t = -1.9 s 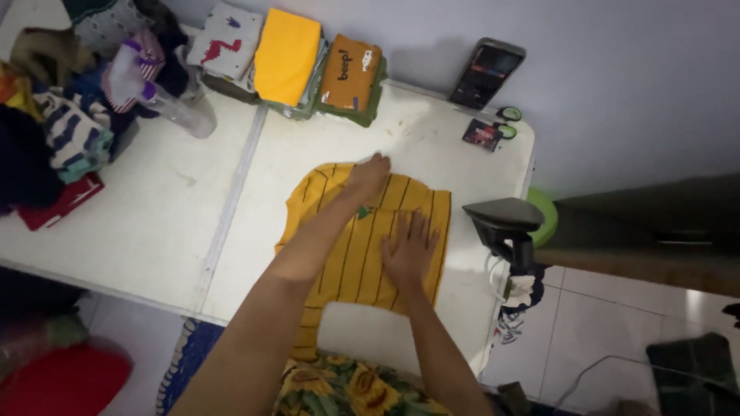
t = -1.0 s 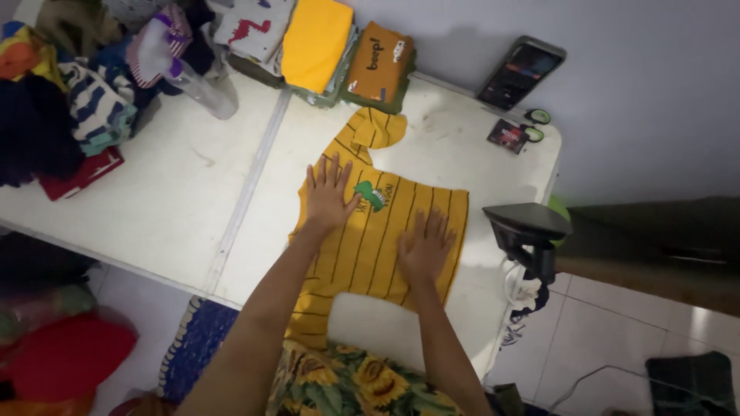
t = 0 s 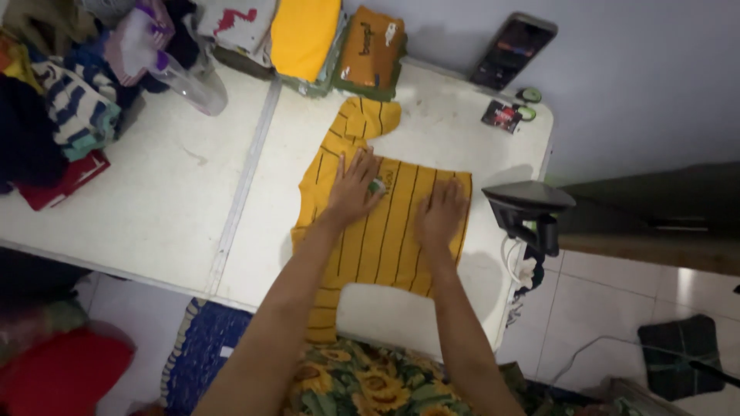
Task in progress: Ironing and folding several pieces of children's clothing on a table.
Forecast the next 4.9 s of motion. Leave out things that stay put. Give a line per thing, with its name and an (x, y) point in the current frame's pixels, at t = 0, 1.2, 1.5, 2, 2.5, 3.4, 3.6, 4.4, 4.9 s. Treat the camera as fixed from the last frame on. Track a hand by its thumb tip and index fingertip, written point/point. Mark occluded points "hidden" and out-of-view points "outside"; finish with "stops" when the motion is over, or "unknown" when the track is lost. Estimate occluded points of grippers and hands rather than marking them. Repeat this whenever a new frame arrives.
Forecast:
black clothes iron: (528, 208) (524, 240) (534, 239) (469, 249) (354, 288) (354, 286) (375, 283) (422, 300) (372, 253)
left hand: (382, 197)/(376, 161) (326, 311)/(319, 284) (321, 327)/(312, 301) (315, 320)/(309, 301) (309, 294)/(292, 260) (308, 305)/(297, 252) (308, 305)/(301, 253) (308, 302)/(300, 250) (343, 258)/(333, 204)
right hand: (422, 198)/(438, 179) (530, 261)/(557, 259) (538, 248)/(552, 239) (465, 254)/(486, 244) (317, 299)/(337, 278) (319, 292)/(340, 276) (339, 282)/(363, 272) (391, 296)/(414, 288) (334, 251)/(358, 243)

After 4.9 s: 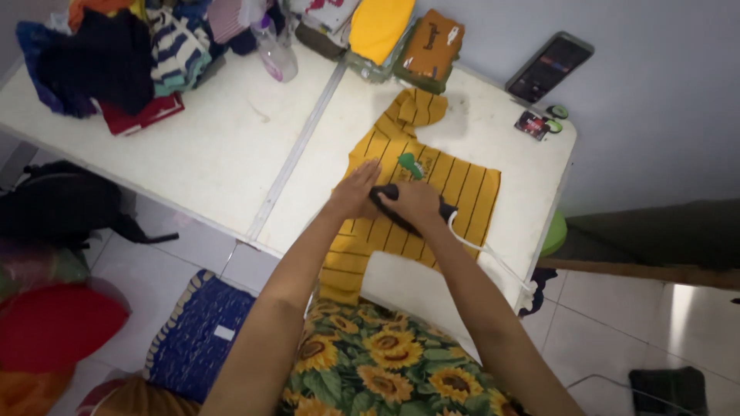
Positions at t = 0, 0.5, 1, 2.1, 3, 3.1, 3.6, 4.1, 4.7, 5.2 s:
black clothes iron: (409, 208) (420, 204) (453, 198) (481, 195) (487, 185) stops
left hand: (380, 214)/(379, 162) (372, 224)/(374, 162) (371, 219)/(371, 158) (371, 210)/(370, 149) (374, 202)/(371, 144) stops
right hand: (378, 198)/(398, 197) (395, 189)/(415, 187) (434, 170)/(453, 179) (484, 160)/(501, 178) (494, 152)/(506, 170) stops

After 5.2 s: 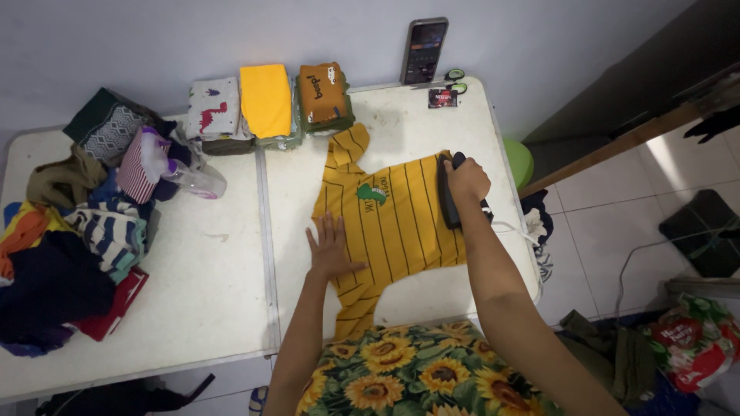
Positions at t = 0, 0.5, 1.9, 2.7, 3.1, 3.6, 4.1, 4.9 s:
black clothes iron: (457, 191) (456, 191) (456, 188) (457, 189) (403, 196) (356, 210) (363, 212) (359, 203)
left hand: (367, 267)/(338, 215) (367, 267)/(338, 215) (368, 265)/(337, 214) (367, 261)/(339, 213) (355, 243)/(332, 215) (350, 242)/(327, 219) (336, 219)/(322, 199) (355, 227)/(323, 194)
right hand: (444, 162)/(463, 171) (443, 164)/(461, 174) (443, 161)/(461, 170) (443, 164)/(466, 166) (379, 181)/(400, 172) (328, 211)/(344, 197) (328, 209)/(346, 198) (328, 196)/(347, 186)

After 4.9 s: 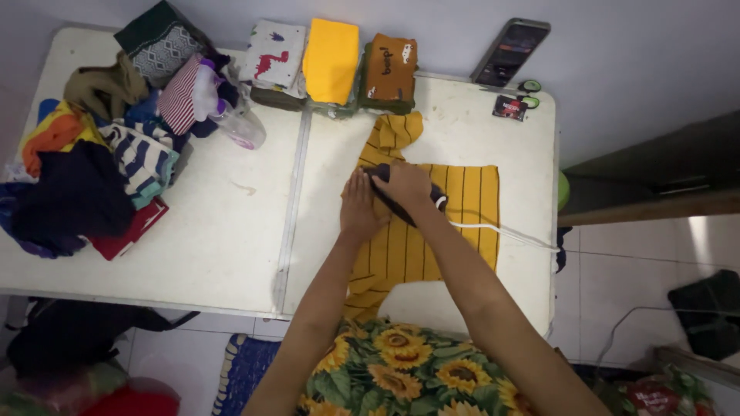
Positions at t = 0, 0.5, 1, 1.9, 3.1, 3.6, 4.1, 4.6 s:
black clothes iron: (402, 193) (426, 196) (447, 197) (465, 202) (493, 207) (503, 212) (505, 210) (428, 208)
right hand: (372, 178)/(394, 172) (397, 184)/(417, 175) (421, 180)/(445, 179) (445, 179)/(468, 179) (483, 181)/(503, 190) (495, 183)/(514, 195) (495, 179)/(516, 189) (401, 190)/(426, 191)

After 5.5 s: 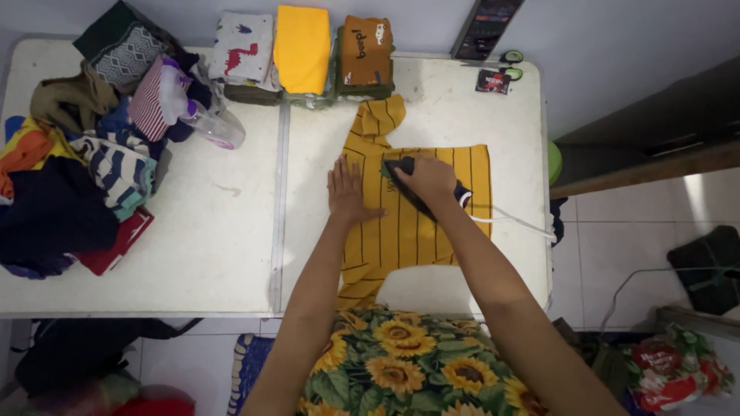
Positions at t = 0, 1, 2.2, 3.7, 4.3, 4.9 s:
black clothes iron: (424, 187) (446, 178) (470, 181) (411, 263) stops
left hand: (388, 216)/(353, 160) (390, 210)/(354, 157) (387, 208)/(352, 153) (376, 294)/(376, 282) (378, 290)/(361, 250) (382, 294)/(361, 248)
right hand: (396, 171)/(417, 167) (424, 154)/(445, 157) (452, 158)/(473, 157) (379, 275)/(396, 256) (383, 276)/(401, 262) (379, 274)/(395, 258)

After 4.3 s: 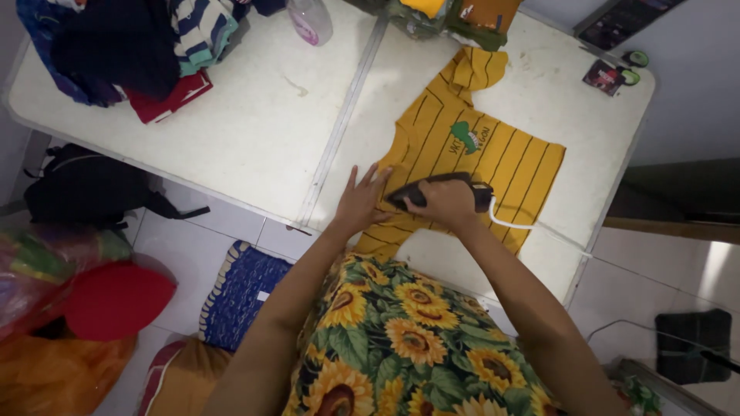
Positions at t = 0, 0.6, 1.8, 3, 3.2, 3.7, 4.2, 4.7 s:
black clothes iron: (439, 195) (436, 193) (489, 187) (533, 190) (534, 191) (523, 190) (523, 191) (463, 195)
left hand: (390, 217)/(389, 170) (393, 220)/(390, 167) (397, 218)/(393, 168) (396, 213)/(389, 164) (395, 215)/(389, 163) (398, 206)/(397, 182) (404, 209)/(397, 173) (403, 199)/(399, 168)
right hand: (406, 199)/(427, 193) (401, 197)/(422, 188) (461, 165)/(484, 172) (520, 156)/(534, 169) (524, 156)/(537, 168) (510, 159)/(528, 168) (505, 163)/(524, 164) (429, 192)/(442, 177)

